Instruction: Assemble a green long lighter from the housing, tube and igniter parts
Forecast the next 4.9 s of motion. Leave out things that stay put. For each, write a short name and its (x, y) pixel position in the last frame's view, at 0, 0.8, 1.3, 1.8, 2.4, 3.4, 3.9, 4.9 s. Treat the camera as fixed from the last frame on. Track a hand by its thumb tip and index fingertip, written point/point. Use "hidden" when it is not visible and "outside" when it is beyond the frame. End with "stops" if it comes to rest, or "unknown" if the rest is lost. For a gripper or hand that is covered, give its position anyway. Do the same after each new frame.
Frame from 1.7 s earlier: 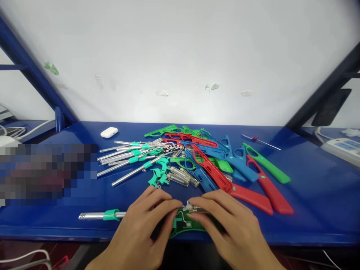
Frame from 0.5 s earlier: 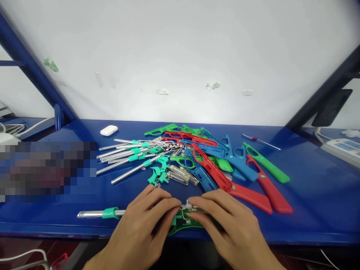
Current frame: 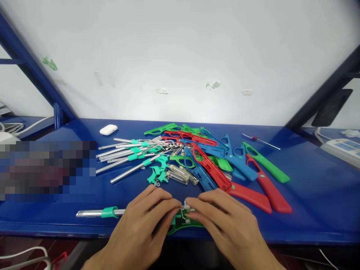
green lighter body with metal tube: (169, 220) (170, 217) (170, 218) (170, 218) (168, 215) (168, 216) (167, 209) (167, 208)
clear lighter fuel tank: (190, 206) (193, 205) (194, 208) (195, 209) (194, 213) (195, 212) (200, 206) (200, 206)
left hand: (171, 205)/(185, 207) (171, 206)/(185, 203) (171, 205)/(185, 204) (172, 206)/(187, 204) (173, 215)/(188, 217) (181, 222)/(185, 220) (175, 213)/(184, 212) (177, 213)/(184, 209)
right hand: (195, 211)/(186, 203) (199, 211)/(187, 201) (205, 210)/(186, 205) (207, 208)/(184, 205) (211, 210)/(185, 205) (205, 228)/(192, 214) (265, 174)/(257, 169) (276, 174)/(269, 167)

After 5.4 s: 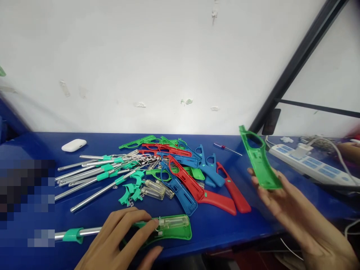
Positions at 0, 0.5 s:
green housing cover half: (260, 162) (188, 207)
right hand: (273, 173)/(257, 164) (210, 224)/(205, 206)

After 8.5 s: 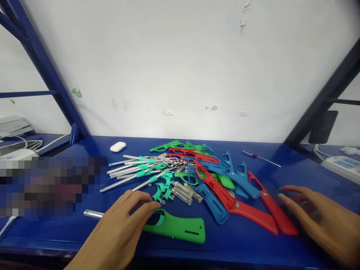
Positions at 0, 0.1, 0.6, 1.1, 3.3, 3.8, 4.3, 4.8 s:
green lighter body with metal tube: (159, 224) (169, 224) (169, 224) (169, 224) (169, 224) (169, 224) (169, 224) (165, 223)
green housing cover half: (173, 227) (184, 226) (184, 226) (184, 226) (184, 226) (184, 226) (184, 226) (181, 224)
screwdriver with red and purple handle: (258, 157) (258, 157) (258, 157) (258, 157) hidden hidden (259, 202) (241, 197)
left hand: (148, 211)/(162, 207) (156, 198)/(165, 204) (155, 188)/(160, 193) (165, 182)/(168, 188) (196, 186)/(195, 197) (203, 190)/(197, 199) (203, 202)/(201, 213) (202, 218)/(208, 226)

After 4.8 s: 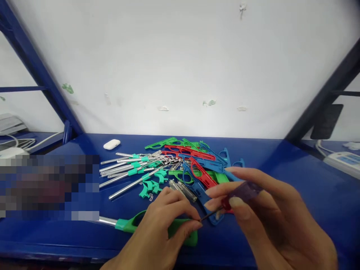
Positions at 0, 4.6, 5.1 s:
green lighter body with metal tube: (152, 226) (125, 224) (134, 220)
green housing cover half: (169, 227) (145, 223) (150, 221)
screwdriver with red and purple handle: (232, 200) hidden (177, 206)
left hand: (195, 219)/(200, 228) (191, 233)/(188, 217) (184, 233)/(189, 217)

